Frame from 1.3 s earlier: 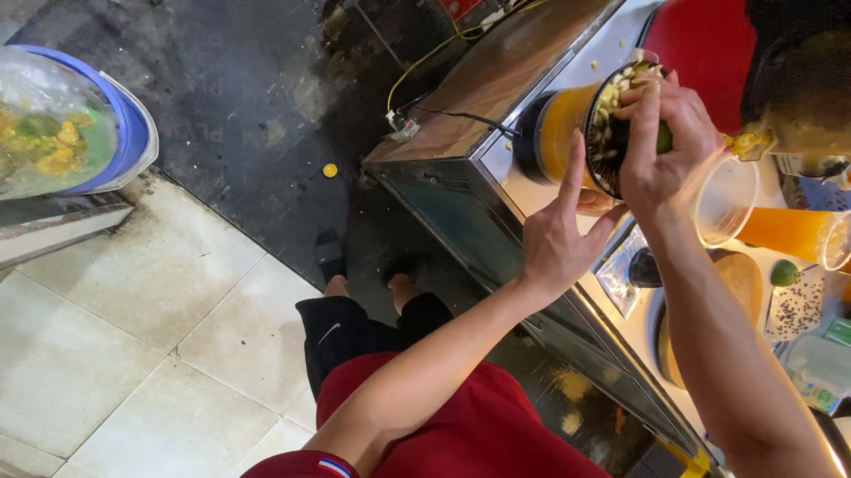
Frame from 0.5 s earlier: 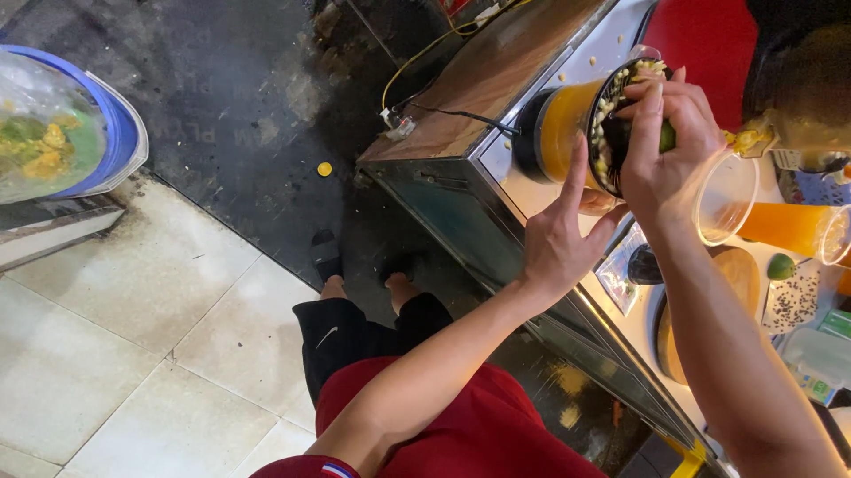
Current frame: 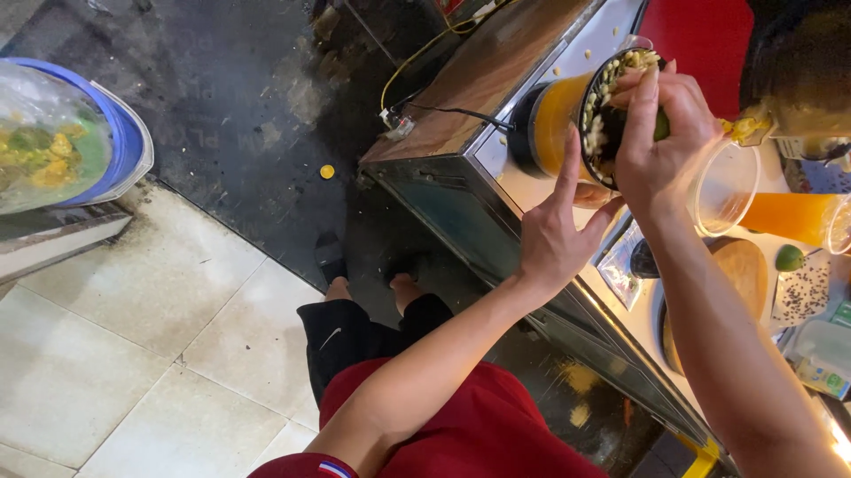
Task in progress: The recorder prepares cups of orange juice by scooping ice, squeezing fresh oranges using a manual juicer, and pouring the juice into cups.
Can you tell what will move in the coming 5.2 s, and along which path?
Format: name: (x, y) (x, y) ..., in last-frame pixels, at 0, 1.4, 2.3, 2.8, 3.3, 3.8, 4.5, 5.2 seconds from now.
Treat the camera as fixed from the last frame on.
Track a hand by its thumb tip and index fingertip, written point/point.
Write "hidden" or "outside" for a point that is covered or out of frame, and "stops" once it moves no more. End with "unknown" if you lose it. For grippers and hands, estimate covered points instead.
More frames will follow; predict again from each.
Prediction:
green orange half: (658, 125) (692, 191) stops
green orange half: (790, 258) (790, 258) (798, 269) (802, 309) (805, 91) (799, 216) (729, 126) (659, 116)
left hand: (620, 205)/(565, 131) (744, 146)/(772, 93) (779, 279)/(806, 263) (822, 340)/outside (678, 131)/(677, 71) (642, 99)/(653, 81) (641, 225)/(628, 172) (626, 203)/(567, 123)
right hand: (647, 76)/(627, 93) (811, 214)/(837, 185) (759, 373)/(755, 358) (846, 303)/(842, 285) (828, 84)/(790, 63) outside/(827, 182) (722, 121)/(749, 99) (643, 80)/(649, 89)

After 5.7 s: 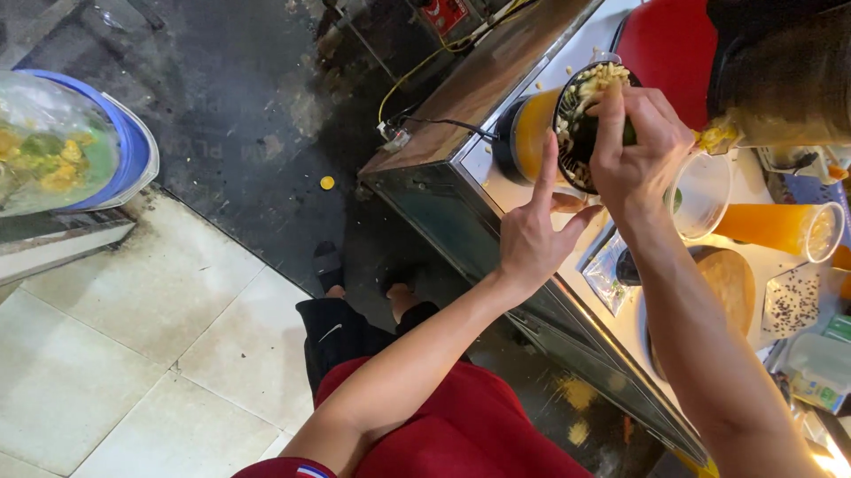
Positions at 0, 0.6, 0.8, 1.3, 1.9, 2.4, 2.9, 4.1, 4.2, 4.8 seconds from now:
green orange half: (625, 130) (625, 126) (624, 128) (619, 127) (606, 113) (738, 171) (671, 201) stops
green orange half: (745, 239) (745, 239) (745, 239) (745, 239) (745, 239) (745, 239) (745, 239) (755, 235) (788, 248) (696, 161)
left hand: (600, 215)/(540, 137) (601, 215)/(544, 138) (602, 216)/(544, 138) (601, 212)/(546, 135) (597, 214)/(544, 135) (602, 219)/(552, 137) (635, 133)/(630, 93) (792, 250)/(797, 224) (777, 244)/(778, 217) (590, 209)/(548, 143)
right hand: (614, 94)/(604, 108) (616, 87)/(598, 101) (617, 94)/(597, 102) (614, 92)/(597, 102) (604, 97)/(610, 96) (814, 169)/(804, 147) (792, 285)/(786, 264) (744, 233)/(765, 224) (779, 251)/(793, 237) (695, 146)/(705, 130)

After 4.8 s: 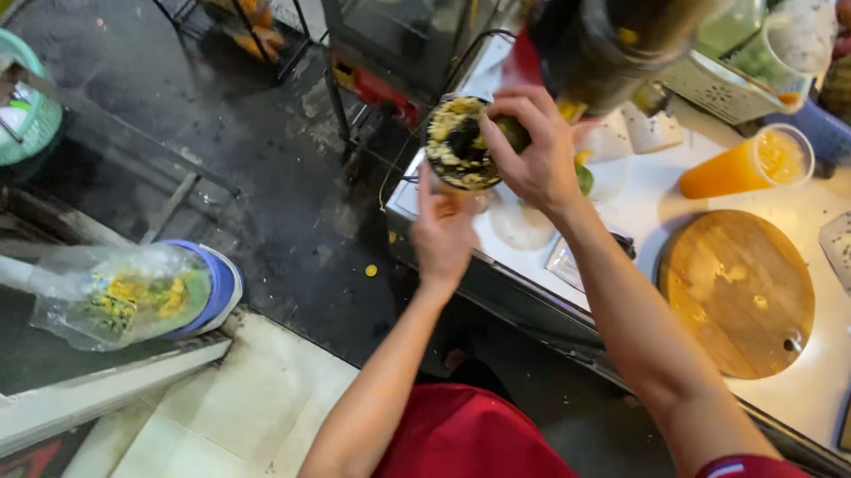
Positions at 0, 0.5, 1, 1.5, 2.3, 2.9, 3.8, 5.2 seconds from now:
green orange half: (509, 133) (466, 132) (472, 131) (457, 131) (471, 131) (472, 131) (486, 124) (595, 159)
left hand: (474, 199)/(423, 163) (495, 198)/(420, 157) (496, 197)/(423, 156) (498, 200)/(425, 159) (497, 202)/(426, 159) (494, 202)/(427, 159) (496, 204)/(418, 153) (433, 160)/(418, 132)
right hand: (500, 124)/(505, 111) (437, 119)/(447, 119) (451, 114)/(457, 116) (432, 106)/(432, 110) (445, 107)/(445, 119) (444, 107)/(441, 118) (475, 86)/(468, 98) (514, 163)/(513, 132)

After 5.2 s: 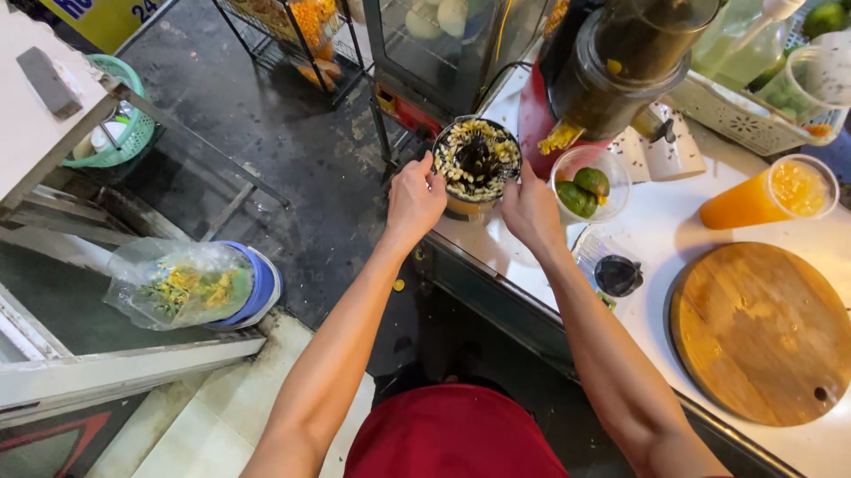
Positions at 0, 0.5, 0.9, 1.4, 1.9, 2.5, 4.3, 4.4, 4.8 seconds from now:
black juicer strainer with reamer: (476, 159) (478, 157) (485, 141) (473, 145) (144, 233) (163, 282) hidden hidden hidden
left hand: (440, 178)/(430, 154) (442, 177)/(430, 148) (449, 170)/(433, 143) (438, 172)/(432, 144) (140, 271)/(123, 261) (86, 277)/(85, 288) unknown
right hand: (515, 184)/(516, 157) (510, 186)/(516, 150) (515, 166)/(514, 150) (510, 174)/(505, 155) (154, 262)/(109, 202) (160, 279)/(163, 275) (525, 373)/(563, 362) (611, 392)/(641, 394) outside

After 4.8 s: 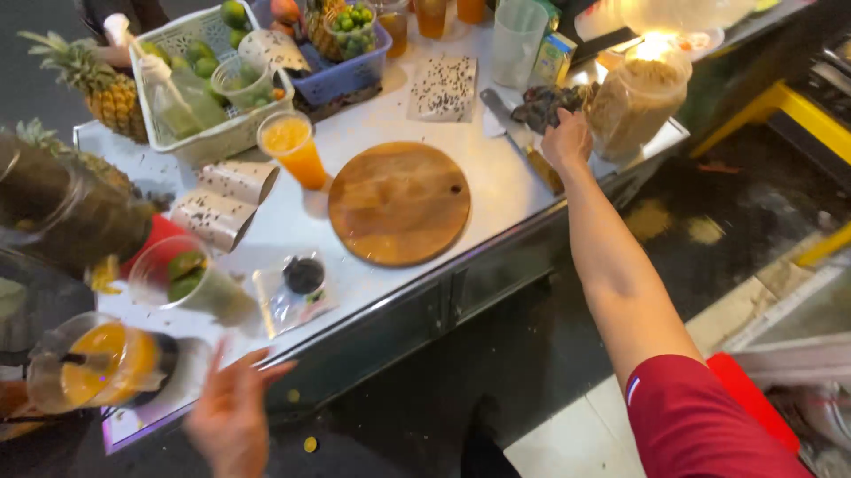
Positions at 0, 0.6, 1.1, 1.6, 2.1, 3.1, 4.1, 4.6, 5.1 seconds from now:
dark checked cloth: (545, 108) (559, 142) (549, 82) (565, 97) stops
left hand: (248, 365)/(227, 335) (532, 109)/(571, 106) (543, 62)/(548, 64) (587, 4)/outside outside outside outside outside outside
right hand: (549, 125)/(559, 110) (608, 112)/(609, 89) (552, 94)/(541, 88) outside outside outside outside outside outside

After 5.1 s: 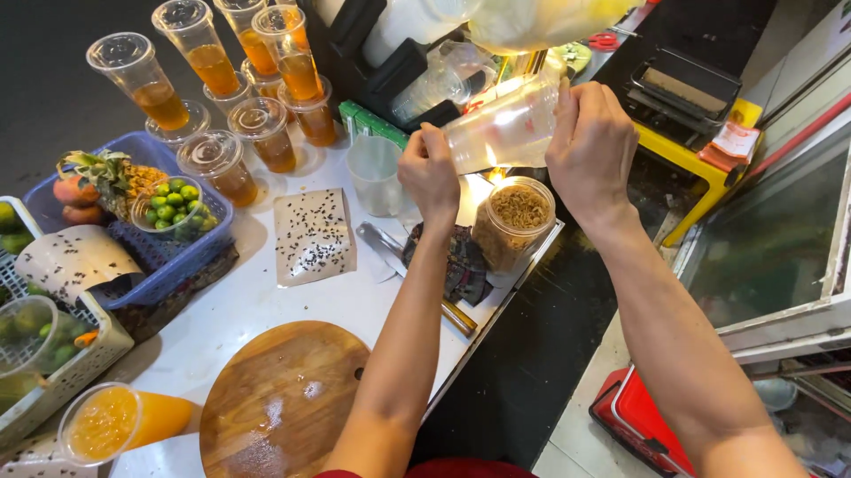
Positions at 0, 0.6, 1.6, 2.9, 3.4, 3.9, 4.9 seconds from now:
clear plastic cup: (489, 135) (419, 197) (755, 373) (641, 420) (634, 413) (627, 412) (652, 405)
perforated metal ice scoop: hidden hidden hidden (642, 422) (658, 438) (644, 424) (678, 408)
left hand: (427, 124)/(441, 145) (442, 234)/(382, 177) (780, 415)/(751, 362) (652, 438)/(628, 402) (649, 428)/(624, 397) (637, 427)/(617, 394) (663, 424)/(646, 388)

